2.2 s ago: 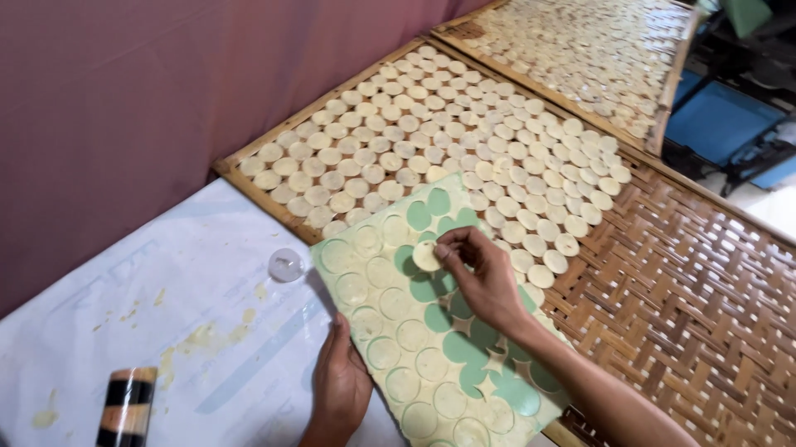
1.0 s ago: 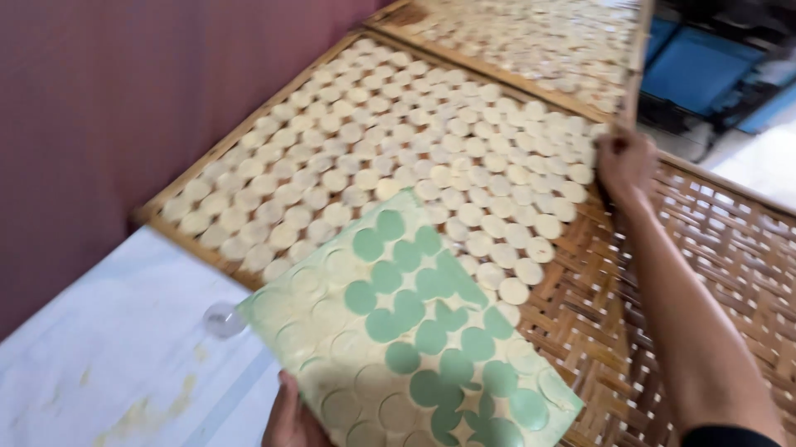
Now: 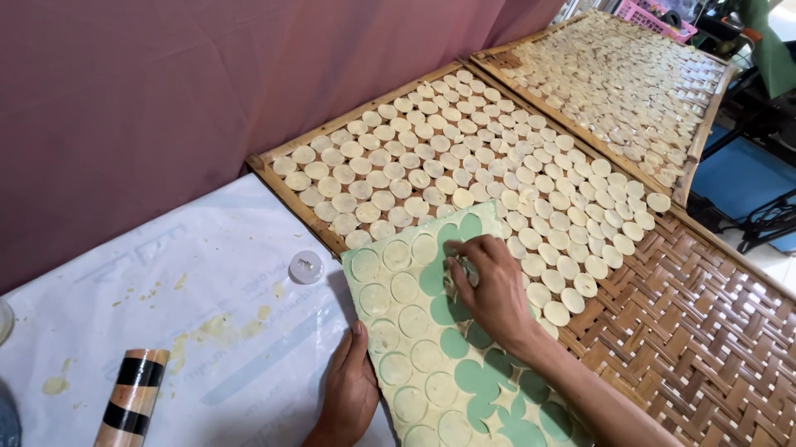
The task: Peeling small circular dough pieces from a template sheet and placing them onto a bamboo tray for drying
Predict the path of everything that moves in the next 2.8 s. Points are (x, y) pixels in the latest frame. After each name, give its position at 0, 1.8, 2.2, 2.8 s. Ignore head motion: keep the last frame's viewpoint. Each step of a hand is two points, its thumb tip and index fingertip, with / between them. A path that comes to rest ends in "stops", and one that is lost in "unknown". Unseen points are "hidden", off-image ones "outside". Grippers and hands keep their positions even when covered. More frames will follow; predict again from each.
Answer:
round pale dough piece: (425, 248) (664, 213) (673, 206) (670, 222)
right hand: (450, 265)/(450, 251) (666, 214)/(668, 208) (685, 208)/(692, 202) (445, 335)/(437, 306)

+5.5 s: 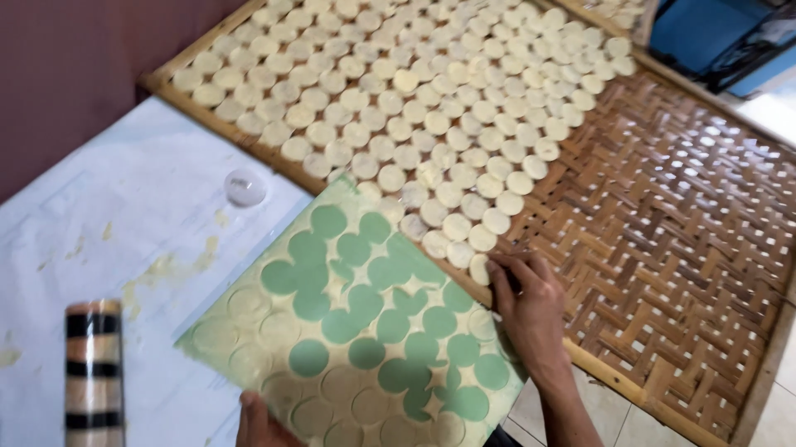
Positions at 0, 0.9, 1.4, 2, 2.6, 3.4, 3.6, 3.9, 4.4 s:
green template sheet with cut dough: (354, 325) (304, 315) (313, 291) (332, 297) (328, 292) (329, 296) (330, 301) (342, 304) (342, 307)
round pale dough piece: (340, 382) (294, 367) (293, 346) (310, 352) (373, 336) (453, 301) (429, 296) (381, 351) (413, 354)
round pale dough piece: hidden (238, 420) (247, 393) (267, 391) (286, 379) (295, 376) (293, 379) stops
round pale dough piece: (279, 330) (229, 306) (231, 277) (261, 281) (271, 281) (276, 280) stops
round pale dough piece: (249, 305) (193, 273) (194, 239) (232, 244) (244, 245) (249, 245) stops
round pale dough piece: (216, 337) (145, 312) (140, 278) (181, 279) (195, 276) (202, 274) (204, 275) (209, 278) (211, 276)
left hand: (248, 399)/(268, 371) (176, 394)/(223, 354) (168, 369)/(215, 321) (199, 364)/(249, 335) (216, 356)/(251, 331) (223, 351)/(252, 327) (223, 352)/(257, 326) stops
right hand: (489, 267)/(492, 258) (325, 361)/(304, 335) (316, 353)/(291, 331) (322, 360)/(315, 344) (389, 329)/(389, 316) (467, 295)/(467, 282) (430, 317)/(433, 273) (396, 353)/(384, 342) (418, 361)/(410, 350)

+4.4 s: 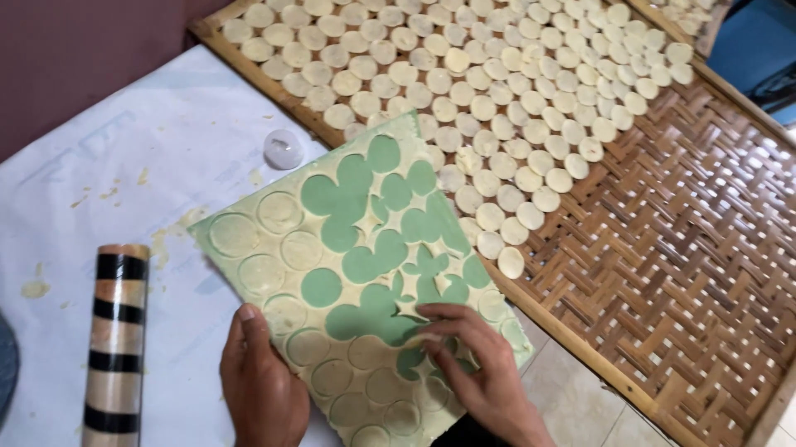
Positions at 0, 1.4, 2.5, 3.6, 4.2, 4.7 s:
green template sheet with cut dough: (361, 283) (387, 291) (379, 288) (406, 303) (403, 297) (401, 292)
round pale dough piece: (430, 338) (533, 249) stops
round pale dough piece: (307, 346) (317, 351) (482, 263) (554, 235) stops
round pale dough piece: (301, 250) (304, 257) (322, 252) (326, 265) (318, 266) (327, 272)
round pale dough piece: (279, 211) (299, 215) (301, 215) (319, 221) stops
round pale dough piece: (234, 235) (257, 235) (258, 236) (277, 242) stops
left hand: (243, 312)/(279, 292) (260, 315)/(299, 326) (262, 313)/(293, 294) (275, 322)/(317, 310) (275, 318)/(312, 299) (276, 318)/(312, 301)
right hand: (433, 345)/(426, 334) (344, 370)/(327, 341) (489, 268)/(493, 262) (353, 296)/(341, 251) (333, 278)/(340, 260) (342, 274)/(343, 262)

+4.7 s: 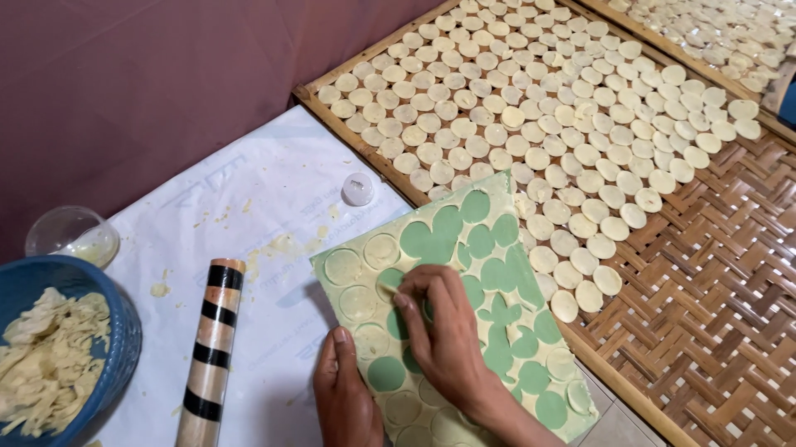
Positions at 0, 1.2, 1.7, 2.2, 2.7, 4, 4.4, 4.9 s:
green template sheet with cut dough: (450, 325) (447, 323) (460, 329) (465, 329) (460, 328) (450, 322) (455, 321) (470, 336)
round pale dough piece: (392, 291) (621, 257) (637, 262) stops
round pale dough piece: (381, 251) (384, 246) (387, 251) (393, 251) (392, 251) (644, 251) (651, 239) (658, 242)
round pale dough piece: (342, 267) (352, 260) (350, 265) (355, 263) (354, 264) (354, 266) (361, 266) (372, 267)
left hand: (338, 336)/(369, 325) (339, 332)/(365, 324) (345, 334)/(375, 322) (347, 330)/(377, 319) (347, 331)/(374, 316) (340, 331)/(360, 325) (350, 335)/(367, 324) (366, 333)/(395, 330)
right hand: (399, 299)/(401, 289) (610, 262)/(623, 247) (403, 283)/(401, 237) (402, 247)/(406, 243) (397, 258)/(399, 233) (642, 249)/(645, 244) (655, 239)/(659, 233) (473, 301)/(465, 268)

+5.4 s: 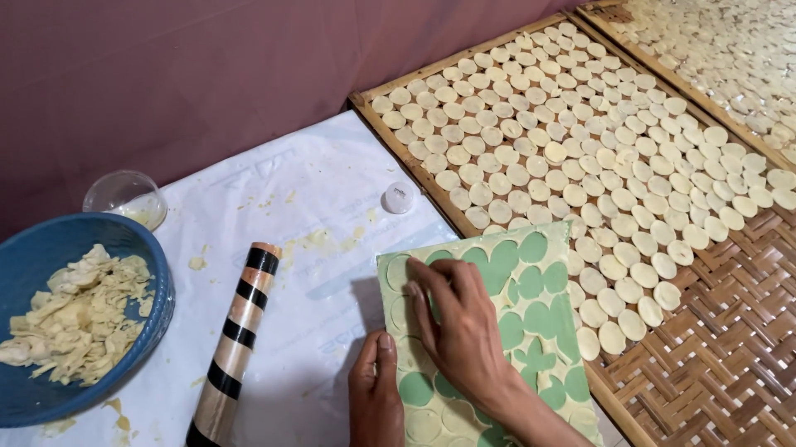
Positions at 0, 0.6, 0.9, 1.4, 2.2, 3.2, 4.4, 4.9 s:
green template sheet with cut dough: (485, 358) (483, 359) (479, 355) (474, 347) (514, 323) (507, 292) (531, 311) (538, 300)
round pale dough piece: (400, 272) (406, 274) (461, 283) (663, 293) (722, 267) (722, 267) hidden hidden
round pale dough piece: hidden hidden hidden hidden (490, 383) (507, 348) (718, 261) (732, 250)
round pale dough piece: hidden hidden hidden hidden hidden (519, 387) (533, 401) (549, 389)
round pale dough piece: hidden hidden hidden hidden hidden (557, 415) (565, 435) (582, 421)
left hand: (386, 340)/(410, 335) (381, 341)/(405, 337) (374, 344)/(391, 338) (371, 339)/(390, 331) (406, 296)/(435, 294) (453, 329)/(467, 309) (457, 342)/(467, 319) (468, 336)/(480, 318)
right hand: (407, 288)/(411, 260) (398, 286)/(411, 268) (439, 298)/(440, 287) (660, 282)/(658, 278) (646, 293)/(635, 290) (581, 327)/(589, 302) (728, 263)/(731, 264) (732, 256)/(757, 249)

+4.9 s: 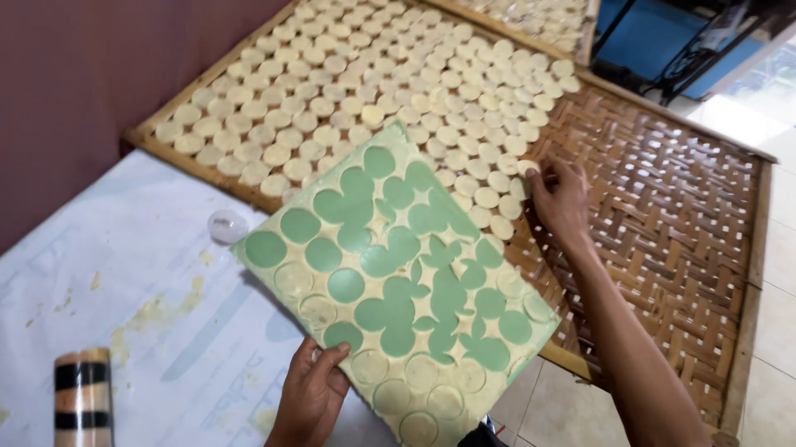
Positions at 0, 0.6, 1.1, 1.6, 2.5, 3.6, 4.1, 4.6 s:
green template sheet with cut dough: (396, 283) (346, 270) (362, 274) (366, 276) (376, 283) (373, 276) (376, 283) (377, 284)
round pale dough piece: (422, 371) (405, 339) (416, 350) (486, 259) (534, 156) stops
round pale dough piece: (468, 375) hidden hidden (469, 345) (473, 345) (485, 321) (538, 157) (544, 137)
left hand: (342, 352)/(350, 326) (324, 356)/(320, 340) (339, 361)/(340, 337) (349, 362)/(354, 337) (351, 360)/(351, 334) (349, 358)/(348, 329) stops
right hand: (529, 174)/(544, 160) (412, 354)/(410, 332) (418, 349)/(423, 343) (492, 255)/(493, 246) (538, 150)/(541, 148) (497, 313)/(493, 305) (549, 153)/(552, 152) (554, 134)/(558, 128)

